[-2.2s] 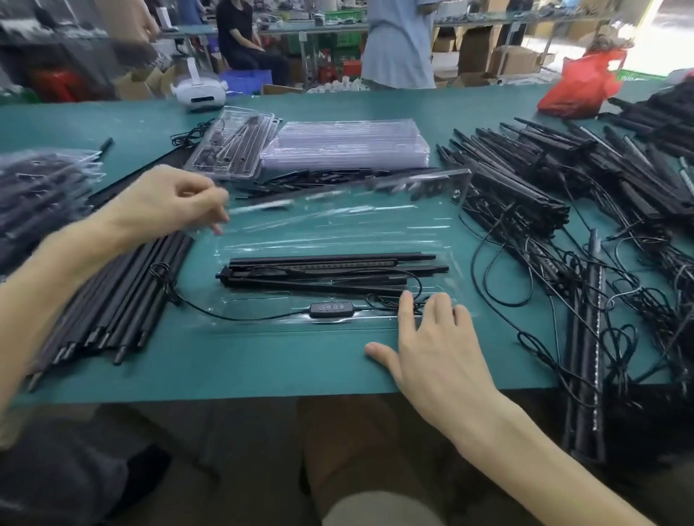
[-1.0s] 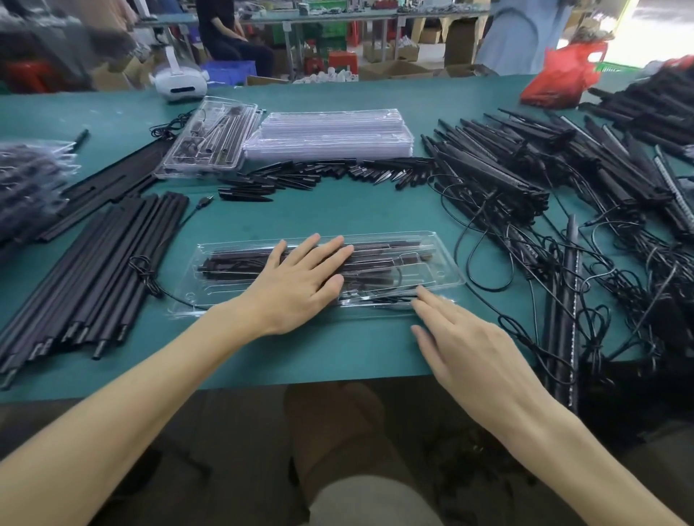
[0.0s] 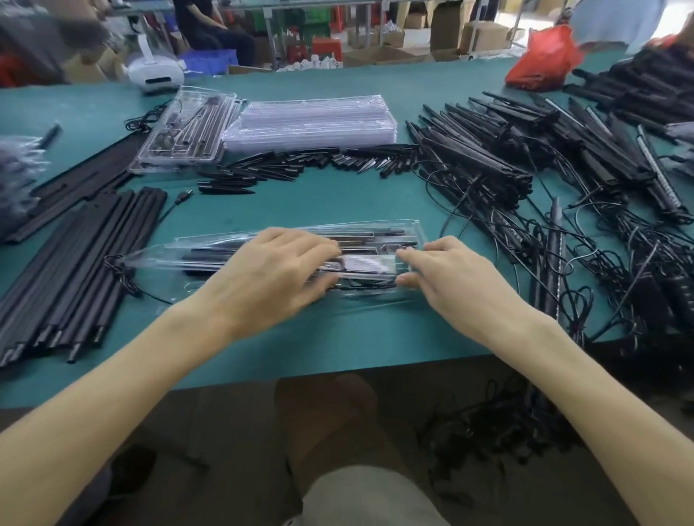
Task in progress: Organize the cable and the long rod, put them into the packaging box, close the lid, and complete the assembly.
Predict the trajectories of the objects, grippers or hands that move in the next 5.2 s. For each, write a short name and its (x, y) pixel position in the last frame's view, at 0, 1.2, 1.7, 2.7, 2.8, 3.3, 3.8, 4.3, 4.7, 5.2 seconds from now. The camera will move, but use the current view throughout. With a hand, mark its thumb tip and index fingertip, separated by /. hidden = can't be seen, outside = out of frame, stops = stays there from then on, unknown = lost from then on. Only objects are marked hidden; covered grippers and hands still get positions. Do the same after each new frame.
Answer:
black cable with inline controller: (336, 289) (286, 294) (288, 293) (284, 293) (285, 292) (284, 293) (279, 294) (283, 293) (290, 293) (289, 293)
left hand: (339, 272)/(333, 252) (381, 273)/(372, 262) (391, 276)/(376, 273) (380, 274)/(378, 267) (378, 274)/(375, 268) (382, 275)/(372, 267) (355, 280)/(370, 281) (376, 291)/(385, 267) (390, 277)/(395, 278) (389, 270)/(389, 250)
right hand: (415, 272)/(409, 266) (403, 241)/(402, 239) (406, 241)/(405, 239) (404, 233)/(399, 234) (405, 230)/(401, 232) (399, 242)/(399, 233) (395, 258)/(398, 240) (410, 266)/(402, 252) (411, 262)/(406, 248) (419, 239)/(423, 228)

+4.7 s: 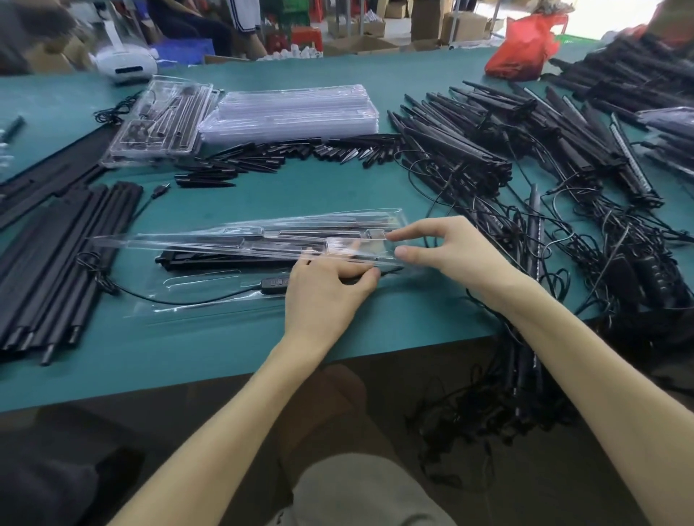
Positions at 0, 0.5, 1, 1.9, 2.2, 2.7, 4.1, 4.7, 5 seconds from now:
black cable with inline controller: (274, 285) (277, 288) (272, 288) (275, 287) (275, 286) (268, 285) (257, 292) (268, 277) (268, 277)
left hand: (374, 266)/(379, 266) (373, 259)/(372, 239) (377, 265)/(375, 266) (373, 265)/(371, 259) (363, 267)/(371, 258) (365, 274)/(372, 259) (335, 299)/(346, 290) (359, 278)/(347, 294) (364, 272)/(349, 287)
right hand: (394, 250)/(389, 236) (401, 227)/(406, 216) (409, 217)/(411, 212) (401, 237)/(415, 220) (398, 249)/(411, 254) (395, 250)/(402, 255) (398, 269)/(399, 254) (395, 271)/(402, 248) (396, 260)/(396, 268)

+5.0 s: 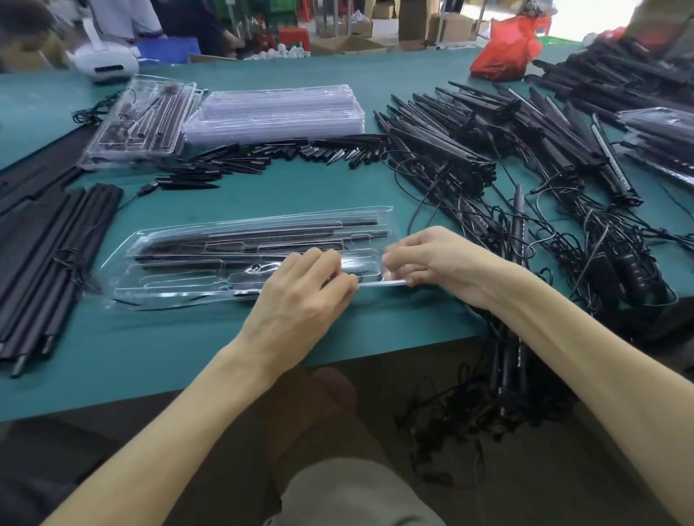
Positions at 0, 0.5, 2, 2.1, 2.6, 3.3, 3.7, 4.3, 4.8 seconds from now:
clear plastic clamshell box with black rods: (254, 257) (262, 244) (255, 244) (254, 245) (257, 245) (255, 245) (265, 245) stops
black cable with inline controller: (247, 291) (247, 291) (247, 291) (247, 291) (247, 291) (247, 291) (247, 291) (252, 266) (250, 269)
left hand: (350, 274)/(335, 289) (350, 266)/(337, 275) (343, 274)/(339, 271) (334, 280)/(335, 256) (313, 277)/(298, 225) (307, 283)/(296, 232) (218, 269)/(214, 246) (306, 251)/(307, 221) (307, 258)/(318, 243)
right hand: (383, 261)/(383, 269) (381, 254)/(382, 271) (381, 265)/(382, 275) (382, 265)/(382, 275) (382, 263)/(380, 273) (380, 263)/(381, 274) (381, 230)/(379, 264) (391, 205)/(376, 265) (377, 240)/(378, 265)

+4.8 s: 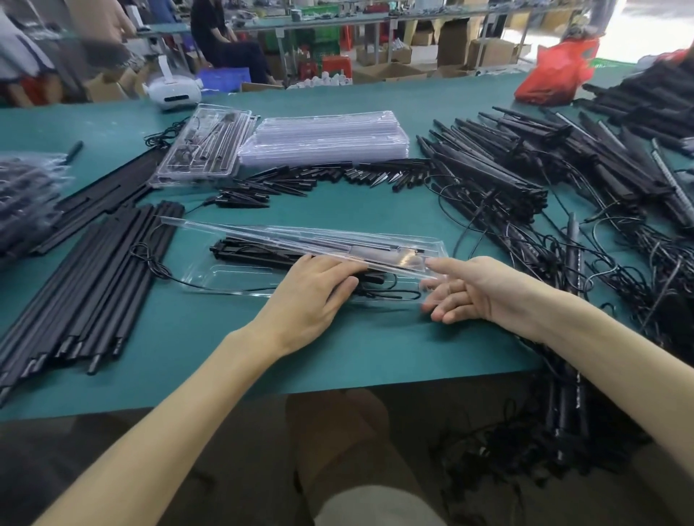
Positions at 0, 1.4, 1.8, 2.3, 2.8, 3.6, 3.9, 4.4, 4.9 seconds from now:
black cable with inline controller: (309, 290) (293, 290) (293, 290) (294, 291) (294, 292) (304, 289) stops
left hand: (353, 279)/(363, 264) (375, 273)/(376, 274) (376, 276)/(381, 283) (374, 276)/(381, 283) (343, 279)/(309, 254) (433, 309)/(433, 254) (411, 298)/(421, 259) (412, 299)/(417, 263) (363, 295)/(371, 257)
right hand: (424, 264)/(422, 289) (422, 278)/(422, 296) (423, 287)/(424, 300) (425, 292)/(427, 304) (426, 291)/(425, 300) (429, 292)/(425, 301) (428, 290)/(424, 300) (427, 292)/(426, 303) (433, 285)/(429, 292)

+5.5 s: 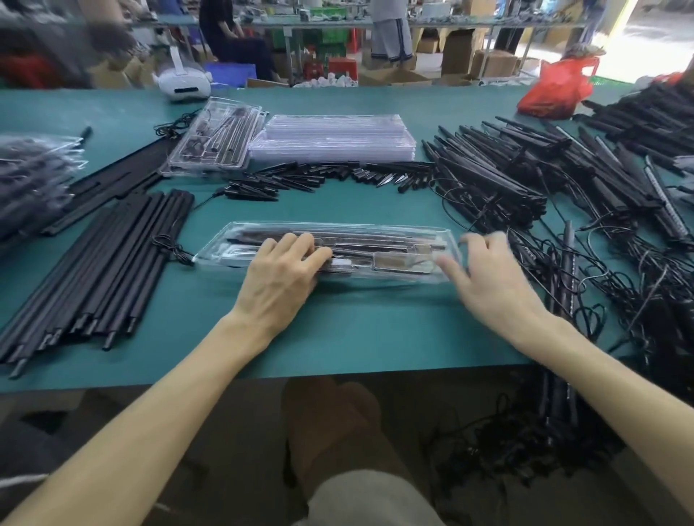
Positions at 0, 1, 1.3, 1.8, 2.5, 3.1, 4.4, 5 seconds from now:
clear plastic clamshell box with black rods: (327, 251) (350, 246) (350, 248) (351, 248) (353, 245) (349, 246) (345, 250) (354, 248)
black cable with inline controller: (325, 271) hidden hidden hidden hidden hidden hidden (335, 247)
left hand: (309, 262)/(318, 253) (335, 246)/(334, 247) (337, 245)/(333, 243) (338, 248)/(331, 245) (334, 241)/(328, 243) (328, 248)/(330, 247) (333, 242)/(321, 251) (294, 268)/(314, 240)
right hand: (444, 254)/(464, 259) (377, 242)/(373, 249) (371, 243)/(372, 248) (371, 249)/(373, 249) (383, 235)/(375, 248) (373, 239)/(373, 251) (370, 240)/(369, 252) (388, 249)/(380, 254)

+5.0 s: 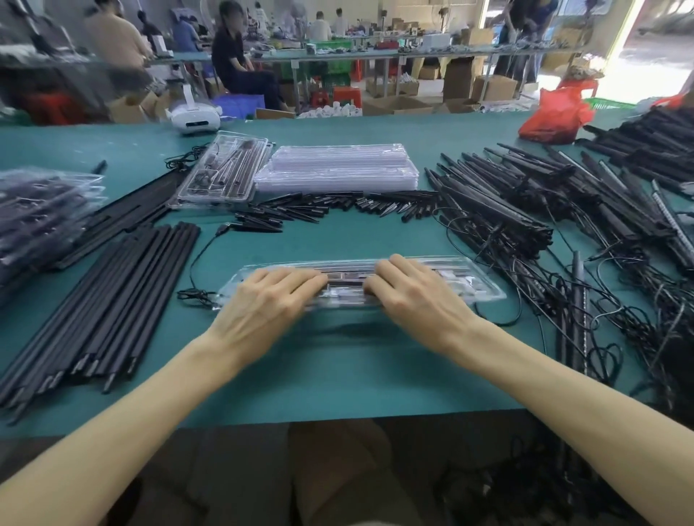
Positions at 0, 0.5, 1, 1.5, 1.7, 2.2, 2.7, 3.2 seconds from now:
clear plastic clamshell box with black rods: (356, 283) (349, 306) (382, 320) (321, 322) (328, 287) (242, 57) (213, 140) (217, 158)
black cable with inline controller: (331, 299) (305, 317) (319, 316) (260, 306) (262, 248) (211, 43) (193, 139) (201, 155)
left hand: (296, 303)/(315, 275) (255, 311)/(287, 281) (278, 274)/(270, 241) (189, 278)/(185, 269) (228, 274)/(236, 274) (276, 242)/(289, 238) (270, 239)/(280, 231) (271, 237)/(282, 229)
right hand: (390, 284)/(382, 288) (398, 291)/(395, 284) (446, 319)/(446, 339) (408, 337)/(392, 335) (415, 300)/(395, 312) (289, 93)/(286, 118) (227, 152)/(239, 172) (219, 175)/(234, 197)

